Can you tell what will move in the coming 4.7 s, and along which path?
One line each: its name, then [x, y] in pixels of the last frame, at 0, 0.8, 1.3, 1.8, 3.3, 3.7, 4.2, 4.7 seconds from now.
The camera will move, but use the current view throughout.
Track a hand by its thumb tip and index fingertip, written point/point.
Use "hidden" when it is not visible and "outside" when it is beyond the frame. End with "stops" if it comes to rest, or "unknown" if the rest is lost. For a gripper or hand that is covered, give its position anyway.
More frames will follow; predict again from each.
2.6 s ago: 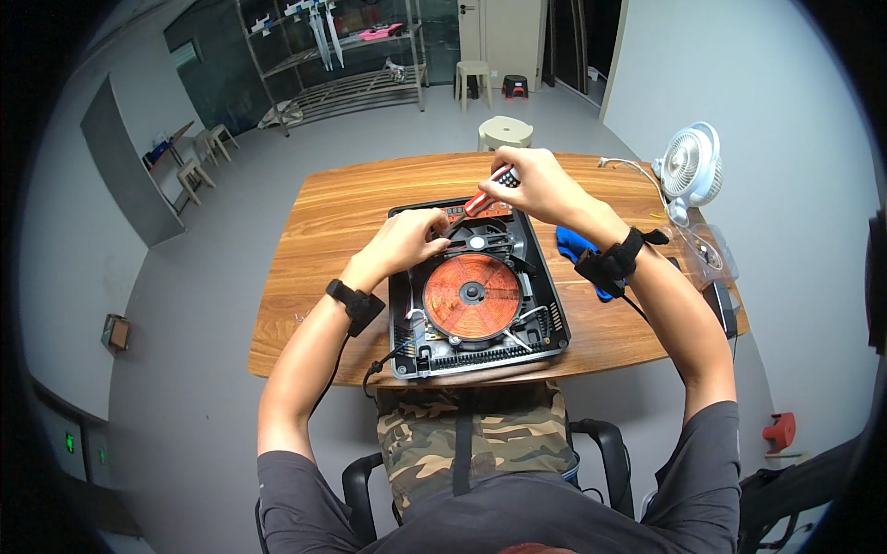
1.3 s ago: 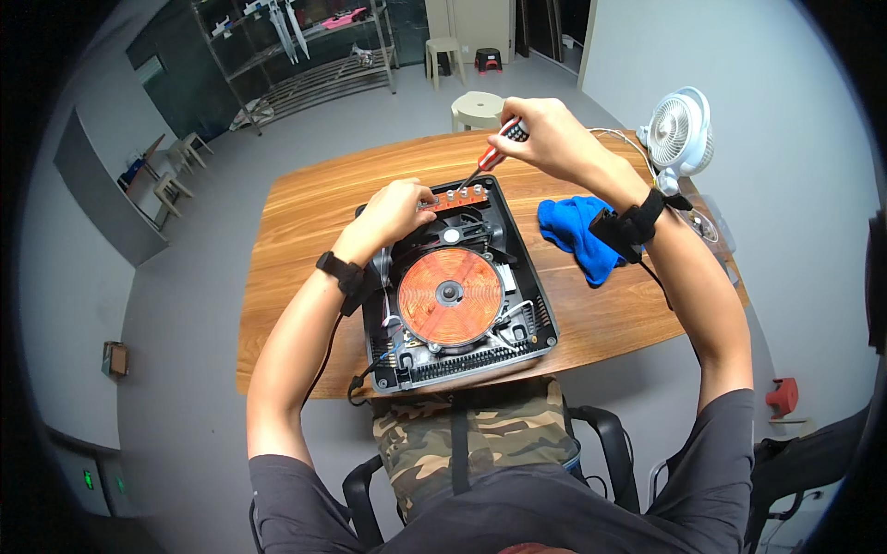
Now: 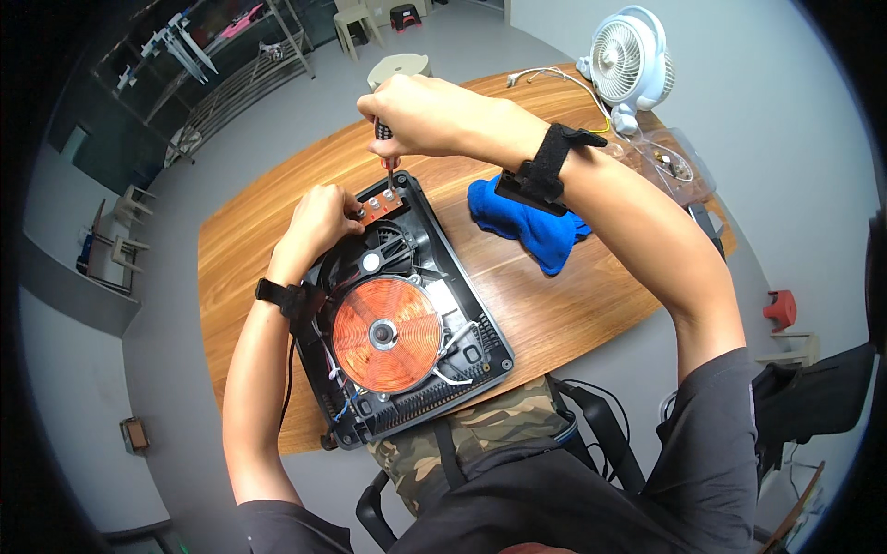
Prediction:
red and white flag-pattern screwdriver: [388, 155] [386, 158] [374, 155] [369, 146] [373, 153] [380, 153] [375, 152] [382, 153]
right hand: [376, 146]/[384, 119] [371, 148]/[381, 127] [357, 130]/[351, 128] [346, 126]/[355, 125] [352, 132]/[367, 136] [360, 123]/[373, 122] [334, 130]/[360, 110] [350, 128]/[360, 123]

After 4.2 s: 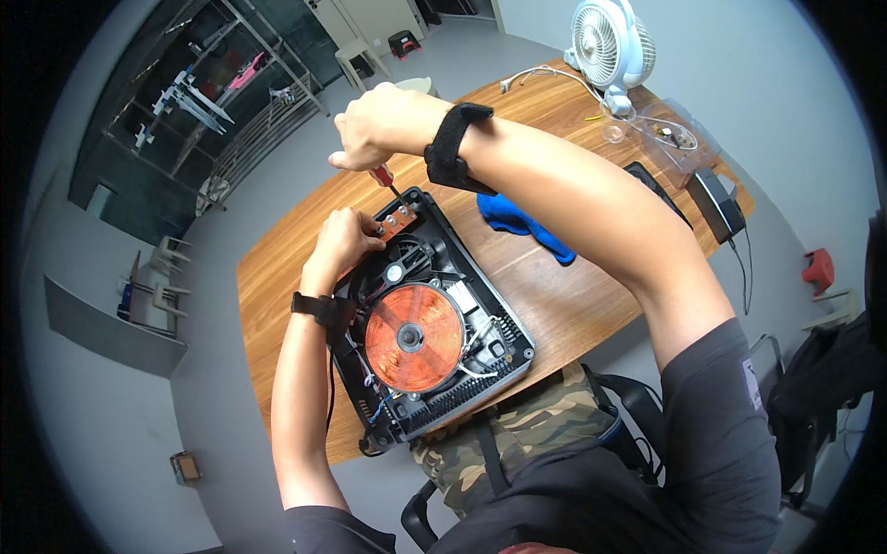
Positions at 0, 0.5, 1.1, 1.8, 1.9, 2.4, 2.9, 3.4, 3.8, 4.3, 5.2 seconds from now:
red and white flag-pattern screwdriver: [381, 175] [387, 174] [386, 174] [385, 174] [383, 174] [385, 173] [386, 169] [383, 173] [389, 178] [394, 190] [509, 212]
left hand: [379, 247]/[373, 230] [379, 247]/[373, 230] [379, 246]/[372, 229] [380, 247]/[373, 229] [380, 247]/[373, 230] [381, 246]/[377, 229] [380, 245]/[375, 226] [381, 245]/[375, 227] [381, 245]/[375, 228] [386, 244]/[381, 226] [399, 240]/[393, 222]
right hand: [340, 160]/[362, 139] [354, 156]/[364, 151] [351, 152]/[356, 139] [353, 146]/[349, 140] [356, 147]/[349, 144] [356, 157]/[345, 128] [363, 146]/[362, 142] [362, 154]/[369, 152] [377, 159]/[377, 158] [380, 174]/[395, 177] [519, 221]/[523, 202]

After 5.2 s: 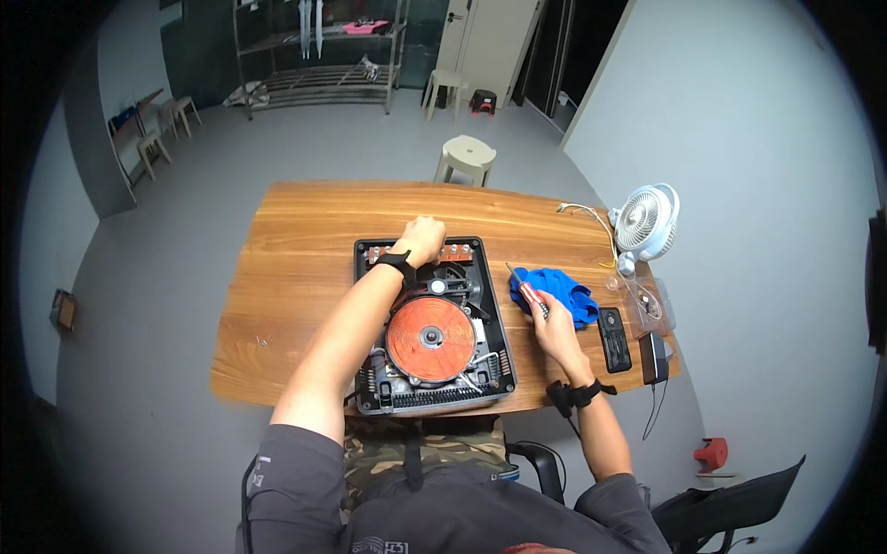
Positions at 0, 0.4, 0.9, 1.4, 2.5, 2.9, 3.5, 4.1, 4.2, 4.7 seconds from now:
red and white flag-pattern screwdriver: [528, 292] [514, 313] [513, 316] hidden hidden hidden hidden hidden hidden hidden
flat black cooker top panel with cream inside: hidden hidden hidden [358, 328] [358, 328] [361, 322] [349, 314] [341, 313] [340, 317] [349, 330]
left hand: [431, 262]/[434, 247] [432, 262]/[434, 248] [352, 282]/[348, 277] [355, 323]/[359, 332] [363, 325]/[367, 332] [354, 319]/[340, 320] [335, 310]/[328, 315] [316, 309]/[317, 310] [321, 309]/[319, 311] [361, 294]/[353, 293]
right hand: [534, 302]/[539, 291] [515, 331]/[522, 310] [513, 331]/[526, 317] [496, 314]/[508, 315] [508, 311]/[519, 319] [513, 310]/[524, 321] [515, 314]/[526, 325] [508, 311]/[518, 322] stops

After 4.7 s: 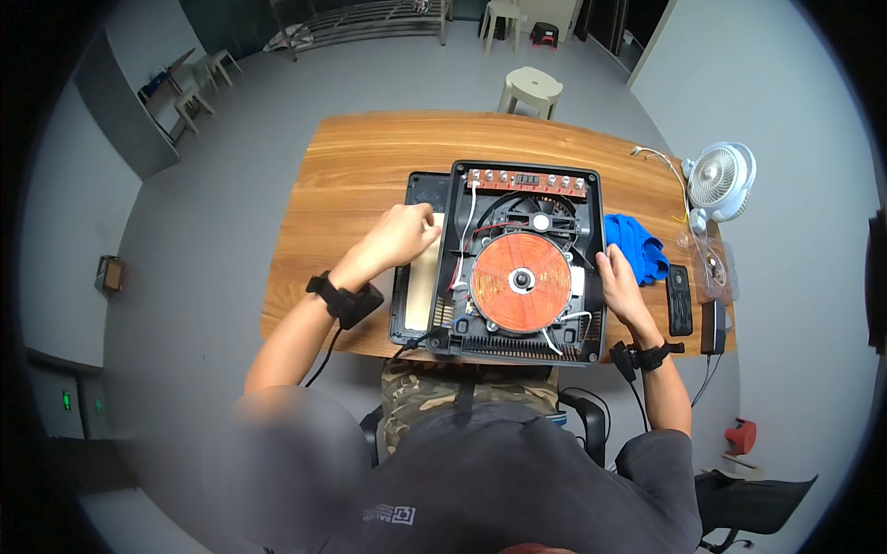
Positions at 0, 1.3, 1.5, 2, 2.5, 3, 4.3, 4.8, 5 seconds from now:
black induction cooker body with copper coil: [521, 262] [507, 263] [511, 258] [417, 240] [380, 235] [376, 236] [482, 264] stops
left hand: [437, 227]/[427, 225] [475, 291]/[465, 287] [473, 278]/[465, 286] [374, 204]/[394, 227] [351, 259]/[341, 219] [302, 260]/[304, 220] [417, 282]/[415, 270] [422, 281]/[403, 251] [422, 283]/[405, 251]
right hand: [598, 254]/[607, 267] [582, 225]/[579, 237] [574, 238]/[573, 240] [451, 274]/[445, 245] [445, 261]/[445, 264] [457, 248]/[440, 240] [537, 276]/[533, 258] [538, 277]/[546, 256] [538, 276]/[546, 254]

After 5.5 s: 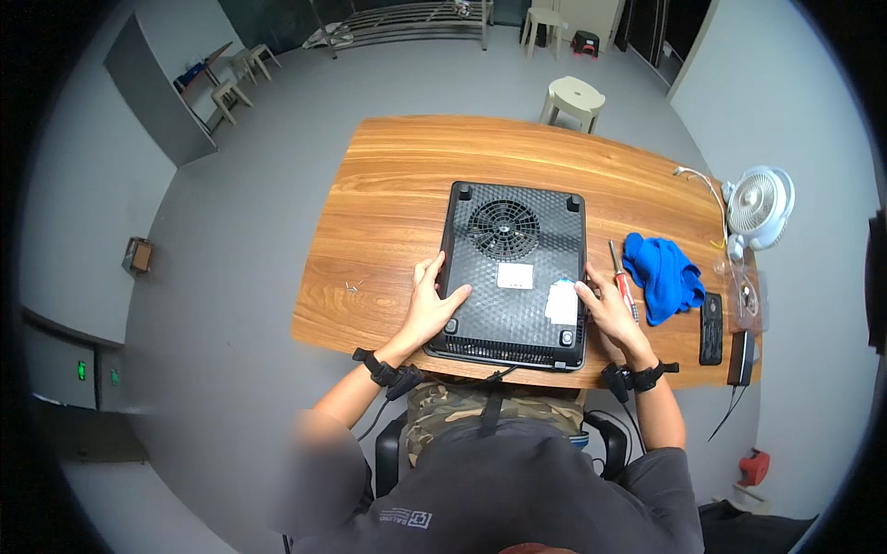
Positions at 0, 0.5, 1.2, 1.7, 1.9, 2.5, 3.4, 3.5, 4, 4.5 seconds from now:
black power cord: [496, 377] [496, 377] [509, 371] [544, 382] [547, 380] [549, 376] [542, 385] stops
left hand: [468, 290]/[440, 253] [468, 293]/[443, 252] [499, 384]/[505, 369] [539, 398]/[536, 386] [541, 394]/[540, 379] [540, 388]/[535, 377] [498, 348]/[526, 295] [496, 350]/[526, 295] [500, 334]/[521, 286] [364, 269]/[369, 260]
right hand: [574, 287]/[585, 267] [577, 286]/[585, 266] [568, 280]/[580, 262] [564, 278]/[576, 259] [564, 278]/[577, 261] [557, 287]/[578, 260] [558, 296]/[580, 268] [558, 296]/[579, 269] [565, 292]/[582, 268] [616, 307]/[631, 282]

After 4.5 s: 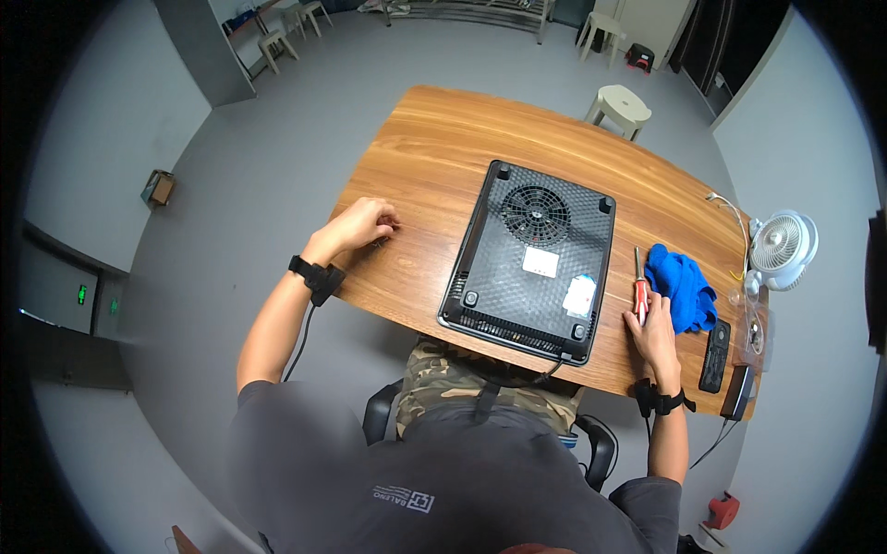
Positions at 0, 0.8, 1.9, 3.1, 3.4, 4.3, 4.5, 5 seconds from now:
red and white flag-pattern screwdriver: [640, 294] [642, 260] [538, 281] [525, 265] [499, 265] [437, 294] [433, 295] [424, 294]
small metal screw: hidden hidden [469, 260] [466, 277] [450, 291] hidden hidden hidden
left hand: [390, 229]/[396, 221] [397, 229]/[392, 227] [465, 259]/[468, 257] [466, 280]/[469, 275] [460, 261]/[472, 242] [478, 279]/[505, 241] [484, 278]/[505, 237] [475, 276]/[495, 242]
right hand: [630, 313]/[648, 292] [644, 279]/[648, 260] [560, 302]/[546, 273] [552, 275]/[554, 241] [523, 268]/[521, 233] [451, 308]/[445, 280] [447, 311]/[444, 284] [429, 304]/[449, 278]

